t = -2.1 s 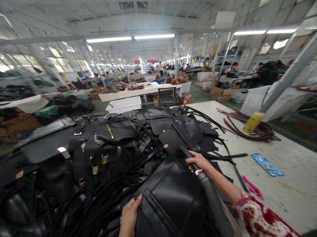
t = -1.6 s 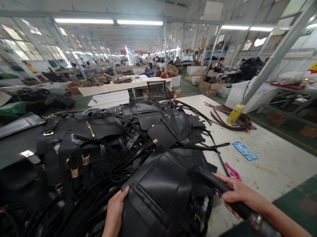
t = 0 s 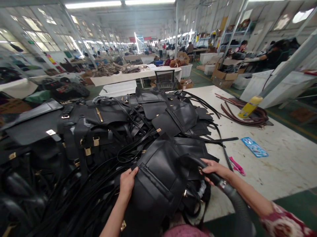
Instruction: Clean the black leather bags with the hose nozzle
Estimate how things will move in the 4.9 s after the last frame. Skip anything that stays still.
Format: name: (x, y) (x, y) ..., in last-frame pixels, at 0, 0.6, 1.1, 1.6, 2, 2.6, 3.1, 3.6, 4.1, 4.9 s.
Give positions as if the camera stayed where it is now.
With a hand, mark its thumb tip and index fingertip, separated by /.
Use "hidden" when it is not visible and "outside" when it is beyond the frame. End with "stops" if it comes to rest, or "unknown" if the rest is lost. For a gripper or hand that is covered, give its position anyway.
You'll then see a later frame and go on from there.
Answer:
black vacuum nozzle with gray hose: (203, 167) (193, 200) (182, 198) (196, 165) (187, 148) (204, 159) (210, 166) (204, 165) (198, 163) (195, 156)
black leather bag: (157, 178) (152, 172) (154, 172) (155, 172) (158, 172) (158, 162) (164, 157) (171, 153) (173, 156) (175, 164)
left hand: (138, 168)/(138, 170) (133, 164)/(130, 173) unknown
right hand: (205, 172)/(195, 162) (202, 222)/(184, 185) (190, 221)/(174, 186) (193, 173)/(191, 153) (183, 144)/(182, 145) (201, 161)/(202, 148) (208, 173)/(211, 158) unknown

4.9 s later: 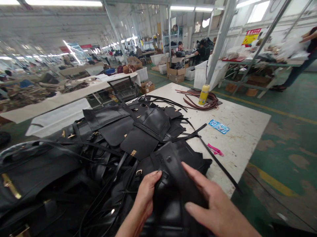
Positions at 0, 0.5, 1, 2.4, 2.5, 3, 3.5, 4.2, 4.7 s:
black vacuum nozzle with gray hose: (183, 184) (122, 211) stops
black leather bag: (166, 207) (178, 187) (176, 193) (177, 200) (178, 201) (178, 203) (178, 202) (172, 203) (176, 205)
pink thread snips: (215, 150) hidden hidden (184, 177) (183, 177) (179, 178) (182, 176) (176, 182) (184, 181)
left hand: (163, 174)/(164, 176) (172, 169)/(175, 170) (170, 170)/(171, 171) (168, 176)/(172, 177) (168, 176)/(172, 179) (169, 178)/(170, 181) (168, 177)/(170, 179) (162, 176)/(162, 177) (164, 178)/(167, 180)
right hand: (186, 208)/(177, 166) (203, 142)/(198, 140) unknown

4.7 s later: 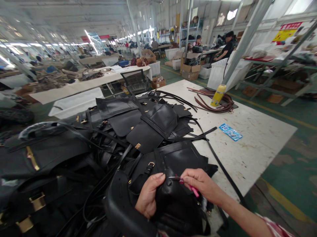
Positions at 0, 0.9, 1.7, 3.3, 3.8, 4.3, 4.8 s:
black vacuum nozzle with gray hose: (119, 207) (119, 207) (119, 207) (225, 222) (243, 229) (243, 231) (243, 197)
black leather bag: (176, 205) (176, 203) (178, 200) (183, 205) (186, 214) (184, 217) (182, 206)
pink thread snips: (186, 182) (181, 177) (189, 165) (233, 158) stops
left hand: (167, 176)/(169, 178) (169, 175)/(170, 178) (168, 175)/(168, 174) (180, 171)/(181, 175) (182, 173)/(184, 177) (181, 171)/(182, 179) (180, 168)/(182, 174)
right hand: (183, 178)/(182, 184) (182, 178)/(180, 179) (191, 166)/(188, 165) outside/(205, 192) outside/(212, 199) outside/(214, 194) (254, 231)/(222, 177)

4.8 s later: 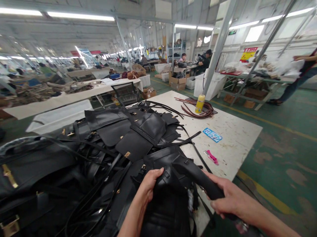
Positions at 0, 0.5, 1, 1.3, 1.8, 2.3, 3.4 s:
black vacuum nozzle with gray hose: (201, 178) (196, 189) (202, 183) (198, 185) (203, 168) (196, 173) (156, 156)
black leather bag: (166, 204) (168, 208) (164, 206) (163, 208) (157, 193) (152, 193) (152, 197)
left hand: (164, 169)/(167, 176) (169, 169)/(170, 176) (165, 168)/(166, 174) (168, 168)/(169, 176) (152, 151)/(149, 141) (137, 166)/(136, 165) (143, 167)/(140, 157)
right hand: (217, 209)/(197, 171) (219, 220)/(189, 180) (223, 214)/(199, 174) (225, 209)/(192, 178) (208, 187)/(198, 161) (203, 190)/(193, 165) (156, 168)/(152, 149)

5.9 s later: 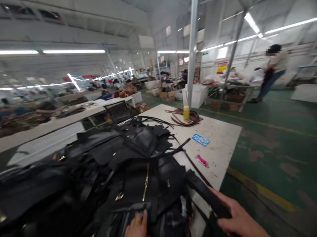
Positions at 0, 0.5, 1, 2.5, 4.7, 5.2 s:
black vacuum nozzle with gray hose: (208, 196) (177, 220) (162, 220) (183, 185) hidden (167, 204)
black leather bag: hidden hidden (133, 216) (137, 226) (87, 144) (97, 151)
right hand: (222, 225)/(205, 187) outside/(170, 214) outside/(156, 211) (186, 197)/(180, 174) unknown

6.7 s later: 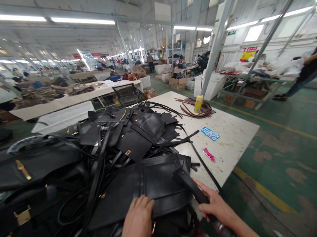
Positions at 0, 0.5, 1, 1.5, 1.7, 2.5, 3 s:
black vacuum nozzle with gray hose: (193, 188) (213, 197) (204, 194) (184, 160) (180, 156) (193, 182) (194, 166)
left hand: (151, 217)/(159, 209) (183, 200)/(188, 205) (185, 202)/(189, 206) (174, 200)/(180, 186) (175, 202)/(181, 187) (166, 187)/(167, 174) (156, 186)/(153, 173)
right hand: (202, 209)/(193, 179) (229, 225)/(208, 185) (214, 212)/(197, 182) (183, 166)/(180, 157) (178, 160)/(176, 153) (209, 210)/(193, 173) (197, 181)/(193, 158)

